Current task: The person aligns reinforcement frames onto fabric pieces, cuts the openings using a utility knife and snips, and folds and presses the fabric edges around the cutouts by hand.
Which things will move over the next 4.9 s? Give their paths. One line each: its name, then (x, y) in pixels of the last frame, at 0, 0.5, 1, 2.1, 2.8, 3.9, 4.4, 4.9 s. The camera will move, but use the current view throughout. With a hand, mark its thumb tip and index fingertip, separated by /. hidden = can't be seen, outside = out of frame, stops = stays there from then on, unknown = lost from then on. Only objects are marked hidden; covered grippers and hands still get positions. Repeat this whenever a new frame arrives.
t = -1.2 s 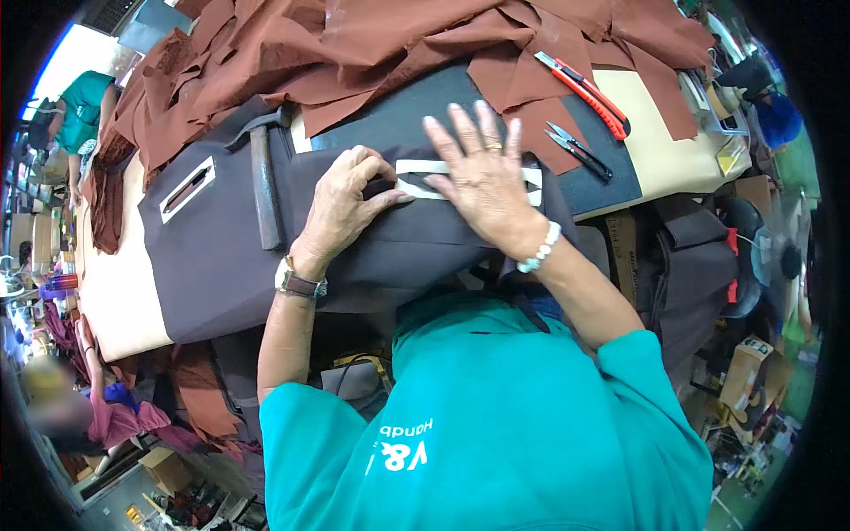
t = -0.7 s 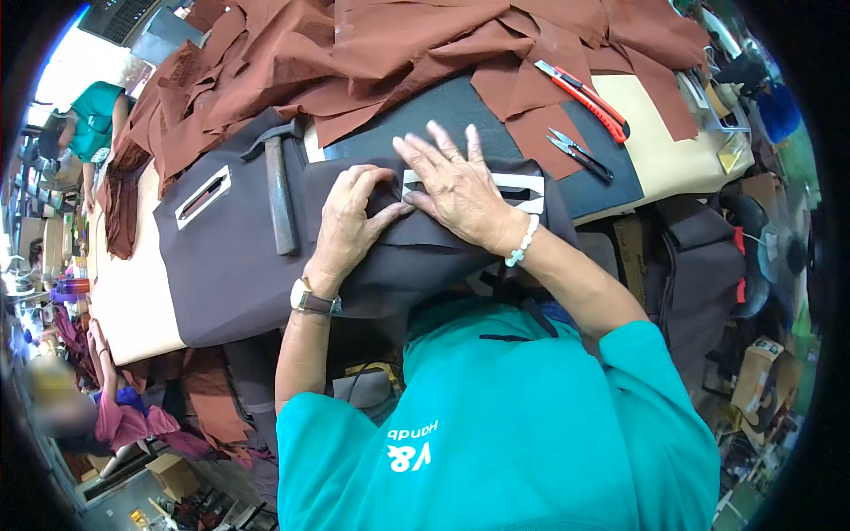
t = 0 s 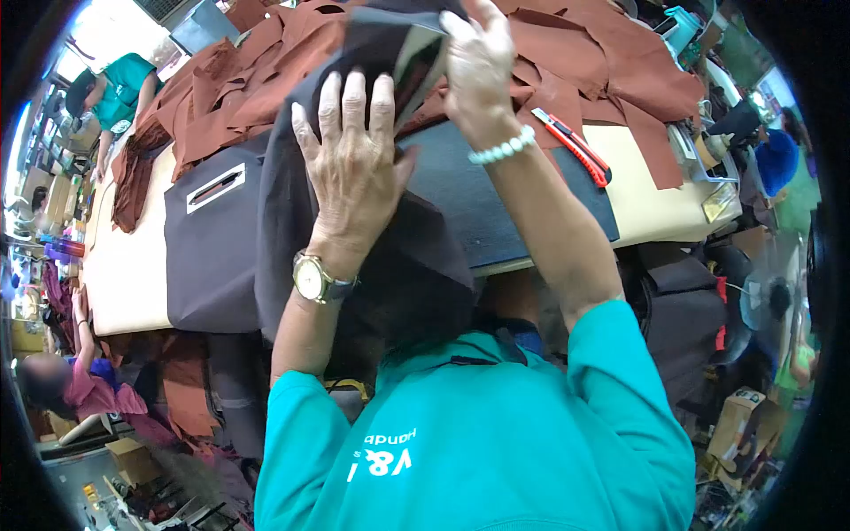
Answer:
dark gray fabric piece with white-framed slot: (385, 212) (388, 163) (394, 180) (398, 195) (407, 190) (390, 195) (376, 206) (380, 197)
left hand: (407, 141)/(388, 75) (389, 162)/(351, 138) (258, 97)/(264, 100) (443, 246)/(447, 224) (469, 233)/(463, 223) (429, 258)/(421, 251) (407, 276)/(392, 264) (362, 250)/(331, 226)
right hand: (448, 13)/outside (517, 61)/(525, 52) (543, 127)/(581, 98) (495, 215)/(491, 197) (498, 221)/(486, 200) (444, 238)/(435, 190) (419, 250)/(408, 204) (477, 161)/(471, 114)

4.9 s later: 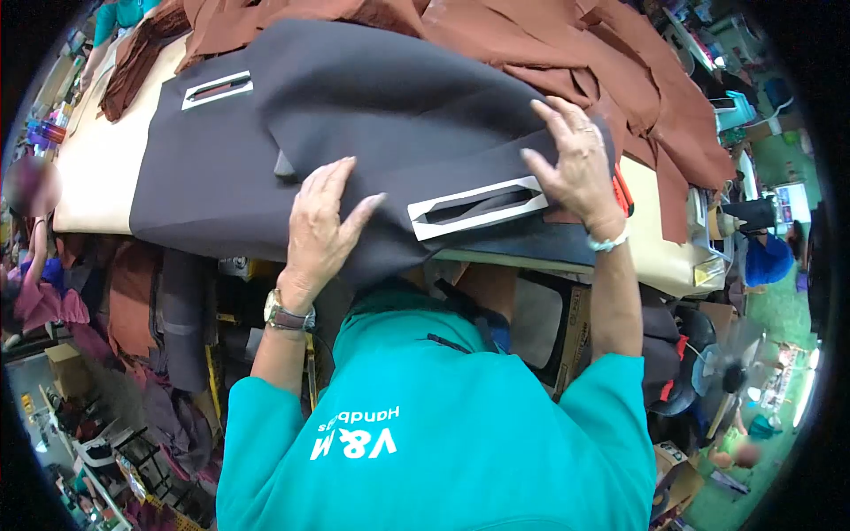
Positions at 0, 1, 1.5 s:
dark gray fabric piece with white-framed slot: (418, 149) (236, 229) (207, 398)
left hand: (378, 200)/(351, 162) (119, 291)/(116, 276) (101, 356)/(99, 342)
right hand: (529, 149)/(541, 102) (378, 169)/(385, 156) (247, 406)/(270, 389)

